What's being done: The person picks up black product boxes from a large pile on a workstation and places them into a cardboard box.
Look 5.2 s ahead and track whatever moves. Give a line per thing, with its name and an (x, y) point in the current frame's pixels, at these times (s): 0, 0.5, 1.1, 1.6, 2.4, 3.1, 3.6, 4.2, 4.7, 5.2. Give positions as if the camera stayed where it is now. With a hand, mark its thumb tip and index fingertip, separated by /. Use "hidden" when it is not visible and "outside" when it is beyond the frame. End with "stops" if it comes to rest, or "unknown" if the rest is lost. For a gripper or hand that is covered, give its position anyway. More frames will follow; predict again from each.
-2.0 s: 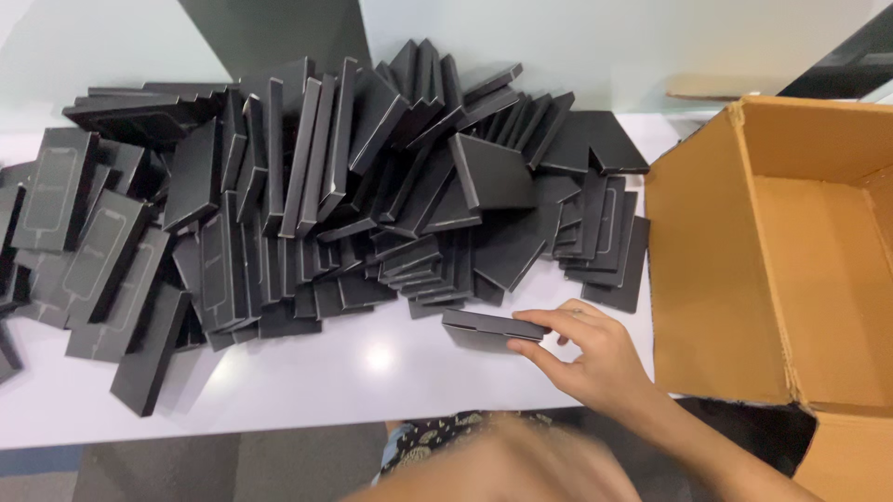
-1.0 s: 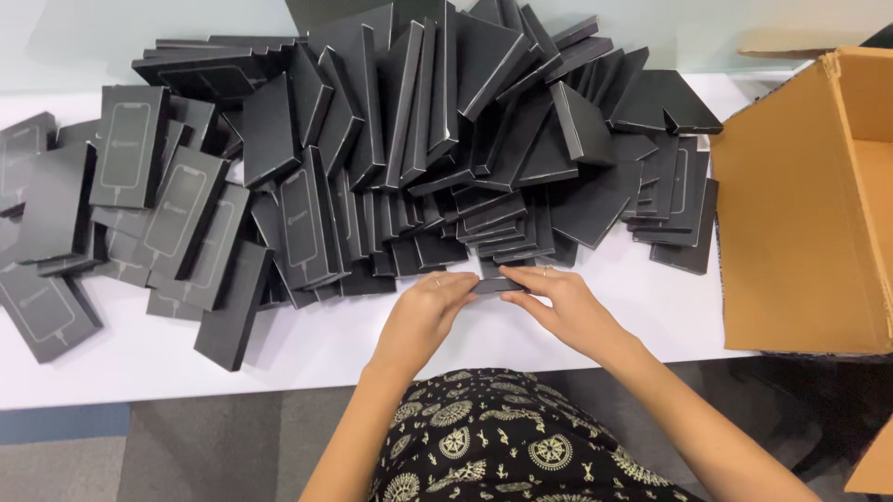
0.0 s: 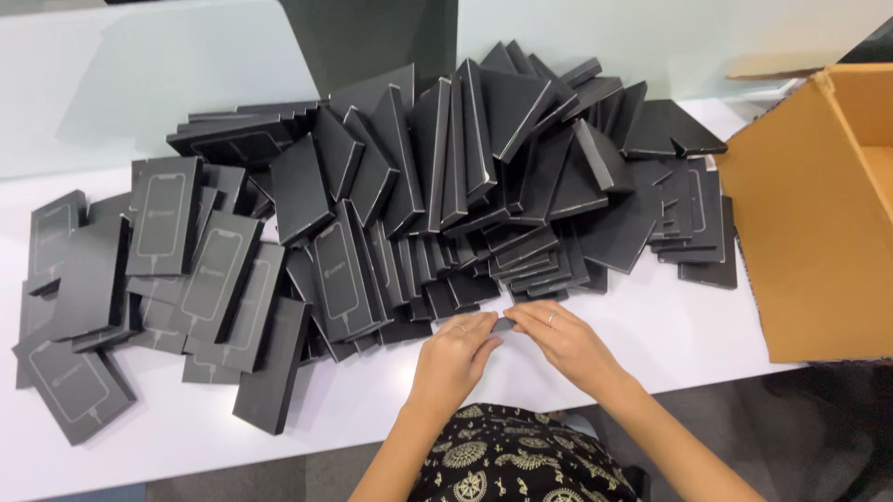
flat black product box: (501, 325) (501, 285) (475, 280) (499, 310) (485, 307) (485, 307) (479, 311) (475, 301) stops
left hand: (495, 339)/(493, 318) (435, 287)/(427, 264) (428, 308)/(393, 294) (482, 332)/(485, 316) (467, 317)/(477, 295) (472, 300)/(476, 292) (470, 305)/(464, 287) (469, 310)/(456, 279) (451, 313)/(446, 277) (448, 323)/(468, 310)
right hand: (517, 333)/(511, 312) (545, 315)/(558, 277) (539, 285)/(530, 266) (511, 318)/(505, 297) (500, 311)/(495, 289) (504, 299)/(498, 292) (495, 297)/(492, 288) (489, 308)/(488, 277) (511, 294)/(490, 278) (523, 296)/(489, 274)

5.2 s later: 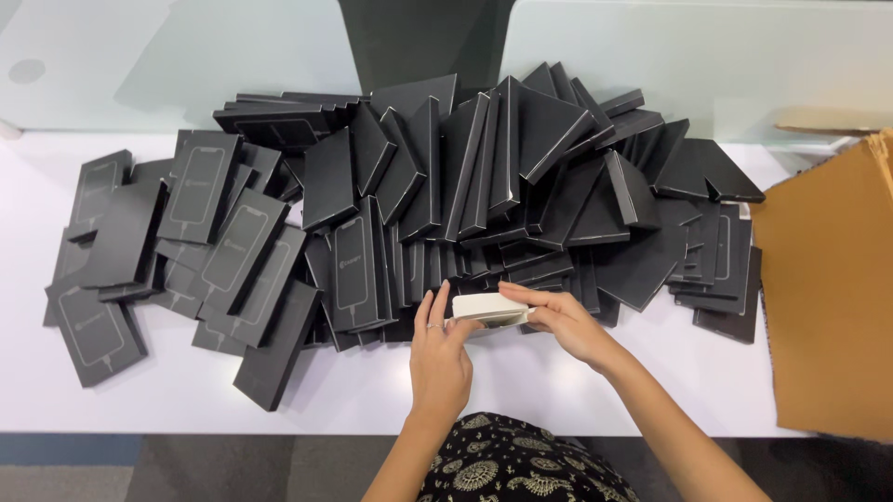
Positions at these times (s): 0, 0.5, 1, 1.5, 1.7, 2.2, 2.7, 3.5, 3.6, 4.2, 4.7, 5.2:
flat black product box: (490, 314) (501, 306) (500, 307) (499, 310) (498, 309) (504, 313) (501, 313) (509, 310) (509, 311) (511, 314) stops
left hand: (453, 332)/(476, 322) (469, 325)/(508, 323) (473, 331)/(512, 323) (460, 317)/(455, 289) (456, 322)/(446, 295) (457, 319)/(460, 305) (452, 323)/(468, 315) (472, 321)/(476, 314) (475, 320)/(475, 313) (512, 318)/(474, 295) (513, 322)/(491, 300) (499, 324)/(500, 309)
right hand: (533, 317)/(501, 290) (541, 304)/(510, 282) (515, 324)/(511, 282) (514, 323)/(510, 280) (516, 325)/(511, 281) (522, 343)/(508, 285) (520, 319)/(512, 291) (559, 297)/(521, 279) (552, 299)/(521, 282) (541, 314)/(518, 283) (545, 309)/(533, 299) (536, 309)/(526, 299)

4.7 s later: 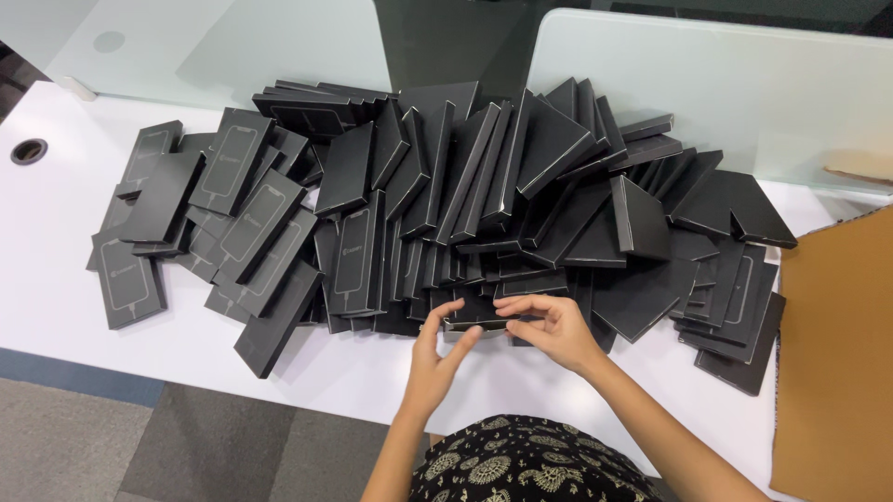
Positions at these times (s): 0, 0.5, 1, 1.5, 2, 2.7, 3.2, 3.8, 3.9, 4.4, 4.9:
flat black product box: (477, 321) (480, 327) (485, 326) (491, 333) (490, 335) (608, 351) (830, 338) outside outside outside outside
left hand: (474, 332)/(461, 306) (460, 331)/(466, 317) (455, 333)/(460, 317) (444, 328)/(453, 318) (442, 332)/(451, 319) (560, 327)/(571, 336) (790, 295)/(789, 333) outside outside outside outside
right hand: (511, 324)/(502, 313) (501, 323)/(494, 311) (503, 322)/(492, 311) (474, 338)/(485, 320) (472, 336)/(481, 318) (750, 378)/(790, 369) outside outside outside outside outside

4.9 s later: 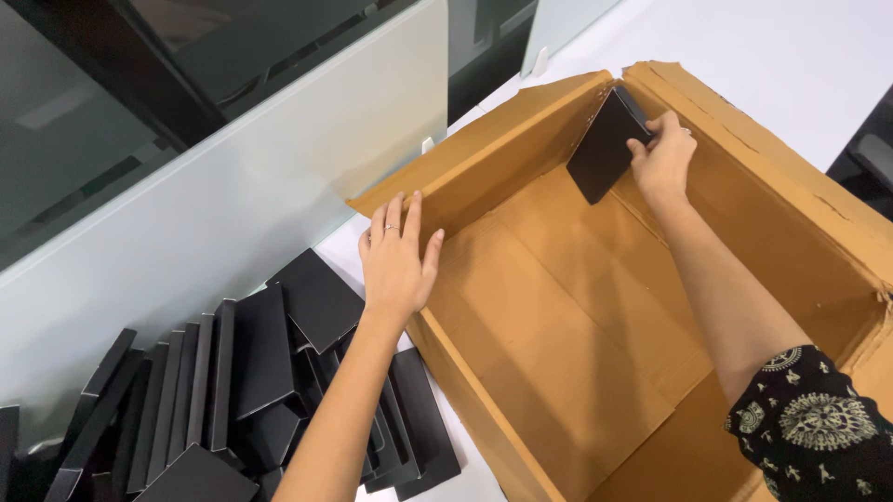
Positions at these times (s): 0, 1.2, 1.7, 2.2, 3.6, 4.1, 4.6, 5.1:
flat black product box: (198, 480) (198, 480) (176, 467) (262, 401) outside outside outside outside
left hand: (438, 234)/(414, 192) (334, 330)/(298, 296) outside outside outside outside outside outside
right hand: (633, 145)/(652, 132) (403, 364)/(392, 301) outside/(229, 473) (256, 485)/(248, 422) outside outside outside outside

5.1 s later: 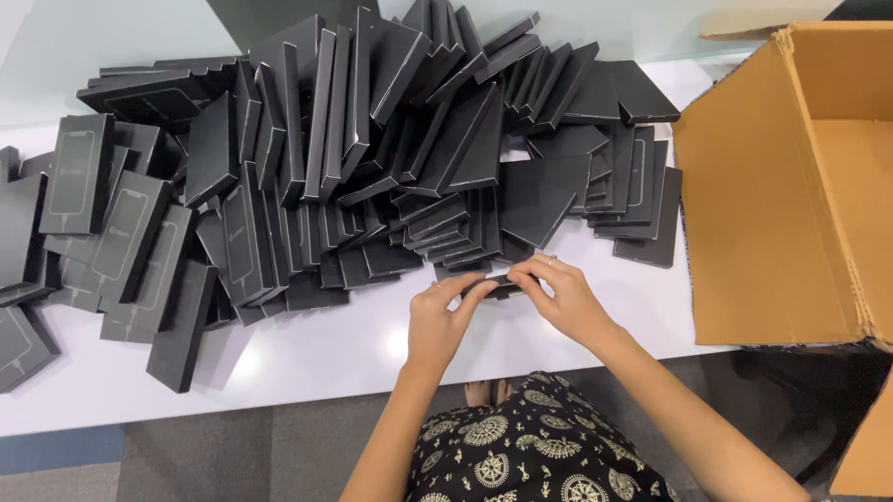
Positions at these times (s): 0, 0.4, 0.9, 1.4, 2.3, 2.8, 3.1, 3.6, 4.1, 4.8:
flat black product box: (500, 286) (501, 291) (486, 276) (486, 272) (492, 267) (498, 261) (495, 260) (493, 262) (492, 265) (490, 272)
left hand: (492, 286)/(482, 274) (486, 276)/(481, 276) (488, 267)/(481, 266) (465, 276)/(473, 245) (454, 282)/(493, 268) (467, 271)/(498, 273) (459, 271)/(485, 258) (457, 265)/(444, 230) (491, 263)/(463, 226) (471, 259)/(476, 250)
right hand: (516, 278)/(515, 274) (520, 271)/(515, 258) (513, 284)/(505, 260) (525, 270)/(506, 253) (537, 257)/(504, 246) (538, 249)/(508, 238) (539, 246)/(514, 224) (544, 251)/(519, 220) (537, 258)/(531, 213) (529, 262)/(518, 248)

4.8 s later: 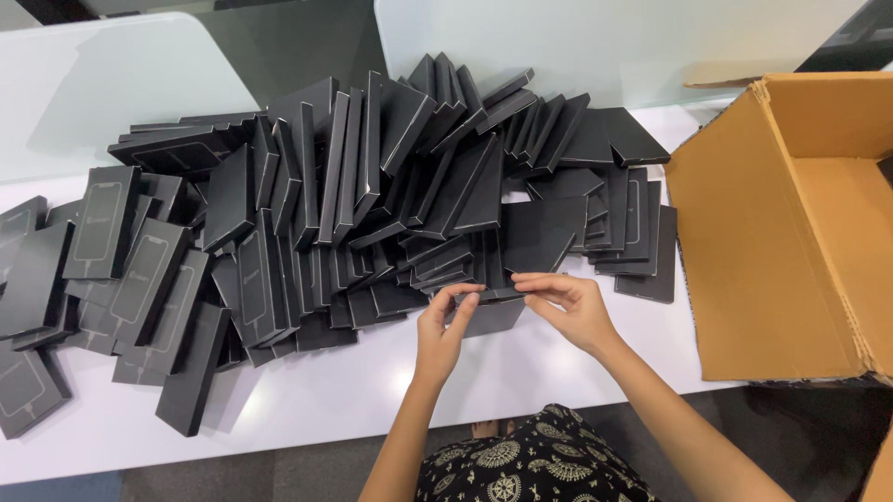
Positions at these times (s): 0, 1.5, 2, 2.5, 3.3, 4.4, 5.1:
flat black product box: (493, 310) (572, 259) (892, 199) outside outside outside outside
left hand: (474, 297)/(479, 288) (530, 249)/(521, 218) (688, 165)/(647, 119) (808, 125)/(783, 87) (817, 119)/(804, 76) (672, 196)/(641, 168) (499, 273)/(473, 247)
right hand: (530, 299)/(519, 286) (662, 256)/(681, 239) outside outside outside (793, 152)/(814, 95) (551, 262)/(548, 271)

